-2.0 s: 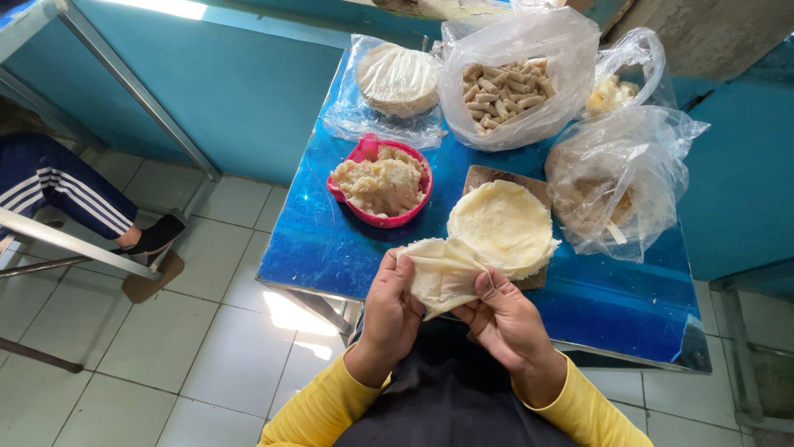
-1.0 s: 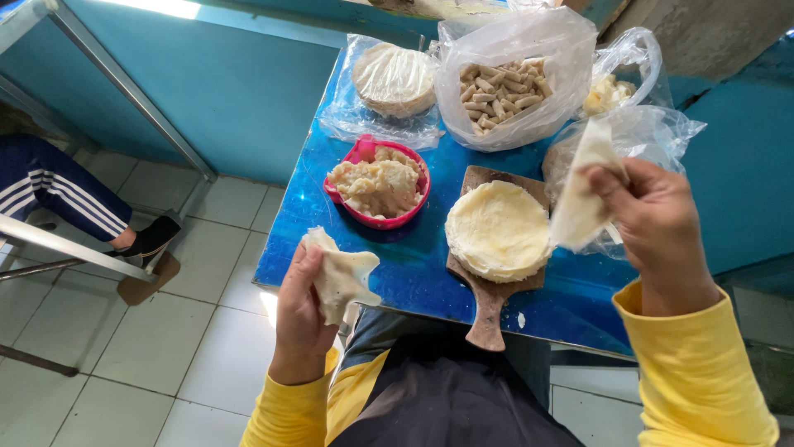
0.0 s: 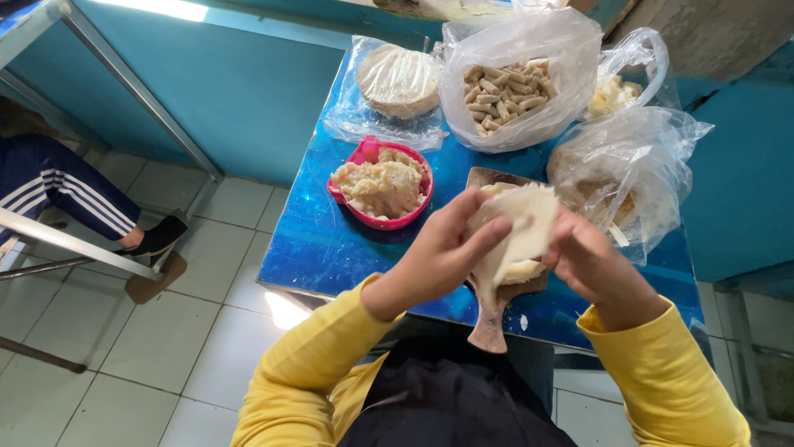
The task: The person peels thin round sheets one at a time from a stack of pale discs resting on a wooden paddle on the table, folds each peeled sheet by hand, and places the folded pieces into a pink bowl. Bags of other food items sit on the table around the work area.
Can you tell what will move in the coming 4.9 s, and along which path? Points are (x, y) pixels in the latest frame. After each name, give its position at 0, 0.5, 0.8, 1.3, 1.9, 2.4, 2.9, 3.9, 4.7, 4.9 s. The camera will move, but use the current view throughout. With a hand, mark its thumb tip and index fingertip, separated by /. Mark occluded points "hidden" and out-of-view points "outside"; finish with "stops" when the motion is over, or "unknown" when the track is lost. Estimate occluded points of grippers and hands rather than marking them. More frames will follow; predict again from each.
thin round pastry sheet: (511, 233) (524, 228) (530, 238) stops
clear plastic bag of pastry sheets: (391, 91) (391, 91) (391, 91) (406, 75) (372, 60) (411, 88) (407, 65) (411, 101) (405, 88) (405, 88)
stack of round pastry sheets: hidden hidden hidden hidden hidden hidden (409, 57) (646, 111) (584, 130) (558, 131)
left hand: (500, 231)/(499, 218) (491, 210)/(488, 187) (448, 178)/(444, 172) (403, 90)/(399, 88) (474, 49)/(462, 45) (373, 59)/(365, 64) (388, 54)/(389, 70) (397, 41)/(376, 24) (454, 79)/(441, 40) (519, 152)/(519, 132)
right hand: (557, 225)/(517, 196) (523, 217)/(528, 183) (531, 206)/(546, 168) (523, 199)/(532, 169) (396, 101)/(399, 91) (412, 96)/(402, 69) (401, 70)/(397, 42) (710, 99)/(728, 54) (651, 114)/(643, 81) (608, 124)/(597, 106)

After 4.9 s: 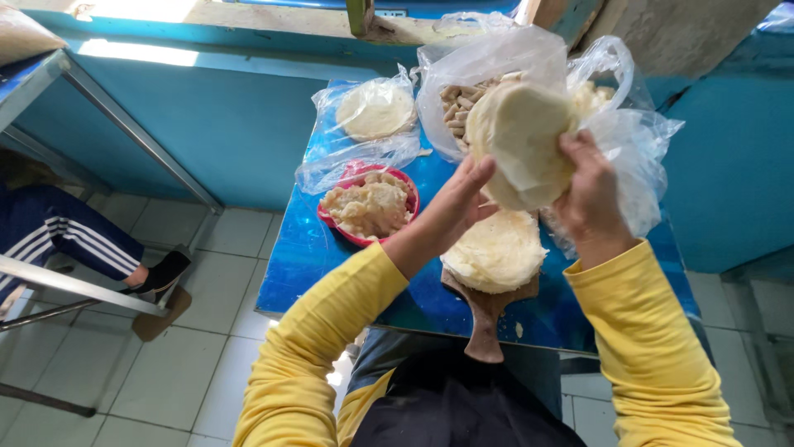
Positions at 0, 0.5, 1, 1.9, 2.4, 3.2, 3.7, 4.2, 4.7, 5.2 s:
stack of round pastry sheets: (524, 144) (491, 161) (486, 164) (498, 189) (495, 171) (481, 161) (481, 160) (479, 157) (477, 160) (482, 155)
left hand: (487, 167)/(490, 147) (450, 157)/(483, 153) (471, 171)/(492, 160) (483, 178)/(498, 172) (467, 170)/(488, 160) (443, 155)/(460, 142) (442, 153)/(462, 142) (463, 168)/(457, 142) (462, 166)/(465, 149) (490, 196)/(480, 153)
right hand: (567, 134)/(556, 118) (511, 179)/(537, 126) (512, 170)/(512, 172) (510, 183)/(503, 181) (504, 199)/(506, 189) (505, 210)/(503, 198) (506, 207)/(503, 193) (503, 185)/(504, 180) (493, 188)/(494, 182) (498, 191)/(497, 187)

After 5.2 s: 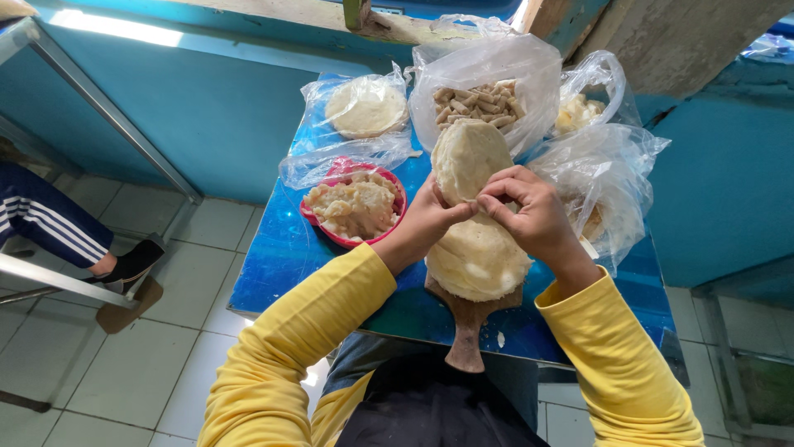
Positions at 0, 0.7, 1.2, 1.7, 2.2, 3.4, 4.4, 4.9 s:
stack of round pastry sheets: (471, 164) (475, 164) (477, 188) (413, 145) (414, 155) (402, 160) stops
thin round pastry sheet: hidden hidden (516, 176) (566, 178) (545, 195) (485, 206) (502, 204) (510, 207)
thin round pastry sheet: hidden hidden (513, 179) (562, 180) (541, 198) (482, 209) (500, 206) (507, 208)
left hand: (476, 205)/(469, 162) (478, 208)/(472, 164) (459, 192)/(469, 171) (391, 143)/(403, 125) (394, 157)/(372, 102) outside outside (494, 202)/(505, 201)
right hand: (485, 200)/(484, 197) (489, 203)/(491, 197) (556, 162)/(548, 164) (624, 145)/(607, 135) (589, 148)/(584, 145) (508, 180)/(509, 170) (530, 175)/(533, 161) (528, 186)/(527, 173)

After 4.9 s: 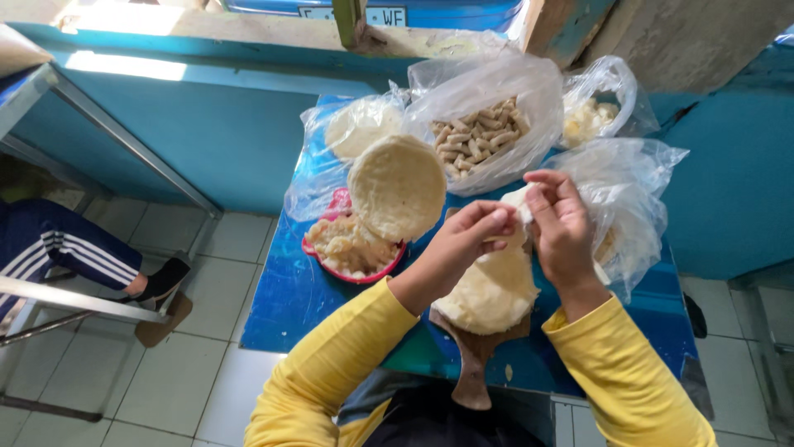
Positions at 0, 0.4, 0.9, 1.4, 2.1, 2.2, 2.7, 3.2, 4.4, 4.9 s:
thin round pastry sheet: (516, 216) (497, 225) (498, 216) (499, 214) (494, 222) (492, 226) (496, 219) (499, 205) (492, 241) (511, 281)
thin round pastry sheet: (514, 217) (495, 226) (496, 219) (496, 217) (492, 224) (489, 227) (493, 220) (494, 208) (483, 241) (336, 310)
left hand: (499, 213)/(511, 210) (495, 217)/(496, 212) (491, 194)/(498, 192) (497, 199)/(497, 186) (488, 193)/(494, 184) (486, 191)/(488, 185) (489, 193)/(487, 198) (485, 186)/(490, 190) (429, 226)/(459, 220) (278, 299)/(290, 300)
right hand: (534, 193)/(533, 179) (506, 214)/(512, 181) (511, 195)/(518, 174) (515, 196)/(511, 194) (498, 207)/(496, 198) (498, 206)/(497, 196) (504, 201)/(507, 189) (509, 193)/(505, 195) (540, 230)/(505, 224) (545, 247)/(513, 244)

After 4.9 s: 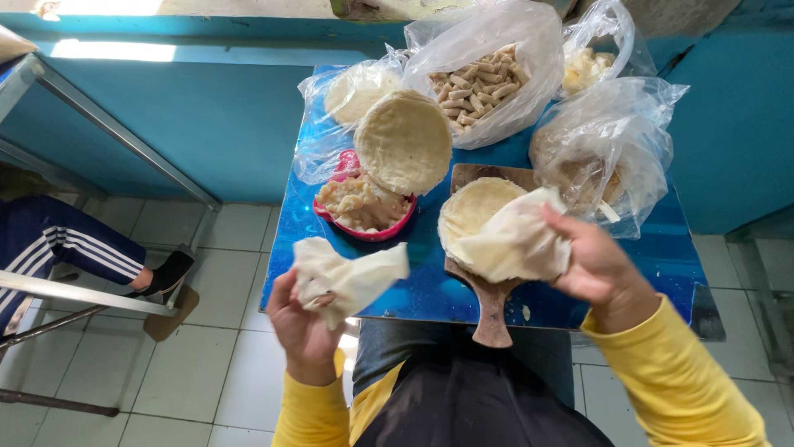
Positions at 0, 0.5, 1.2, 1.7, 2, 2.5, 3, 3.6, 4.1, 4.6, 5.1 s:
stack of round pastry sheets: (403, 143) (403, 143) (403, 143) (403, 143) (403, 143) (403, 143) (403, 143) (403, 143) (405, 143) (451, 141) (489, 160)
thin round pastry sheet: (516, 240) (492, 223) (490, 222) hidden hidden hidden hidden hidden hidden hidden hidden
thin round pastry sheet: (346, 277) (327, 300) (371, 293) (499, 225) (495, 222) (502, 223) (504, 223) (501, 224) (496, 232) stops
left hand: (288, 269)/(301, 268) (299, 288)/(311, 281) (363, 285)/(369, 272) (471, 199)/(470, 192) (465, 215)/(452, 191) (475, 248)/(472, 226) (461, 254)/(472, 250) (454, 255)/(465, 253) (391, 130)/(365, 103) (444, 142)/(428, 116) (451, 147)/(484, 147)
right hand: (549, 203)/(517, 204) (503, 255)/(473, 219) (464, 269)/(460, 221) (524, 200)/(513, 200) (514, 204)/(508, 200) (510, 206)/(515, 182) (514, 213)/(512, 181) (514, 226)/(517, 186) (498, 185)/(506, 148) (476, 178)/(484, 164) (517, 142)/(524, 112)

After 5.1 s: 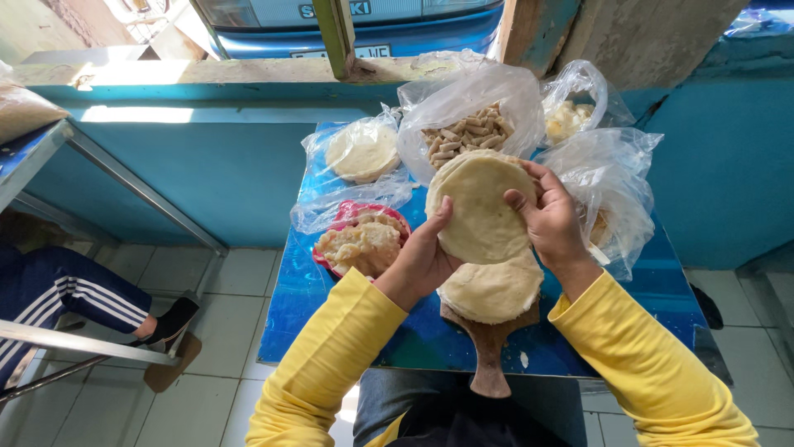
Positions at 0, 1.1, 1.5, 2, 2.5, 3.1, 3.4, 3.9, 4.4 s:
stack of round pastry sheets: (481, 207) (469, 207) (466, 206) (464, 206) (434, 183) (445, 188) (452, 192) (459, 197) (464, 202)
thin round pastry sheet: hidden (478, 214) (486, 216) (548, 181) (484, 268) (490, 270) (489, 271) (479, 288) (479, 288)
left hand: (444, 197)/(476, 195) (463, 226)/(468, 208) (468, 222)/(473, 203) (442, 201)/(453, 189) (412, 186)/(420, 170) (424, 189)/(432, 174) (432, 192)/(446, 182) (422, 189)/(453, 179) (423, 193)/(460, 185)
right hand: (506, 191)/(511, 163) (490, 216)/(494, 211) (497, 214)/(477, 190) (589, 154)/(557, 152) (506, 270)/(484, 240) (494, 299)/(469, 259) (467, 318)/(463, 264) (465, 247)/(468, 235) (472, 242)/(475, 236)

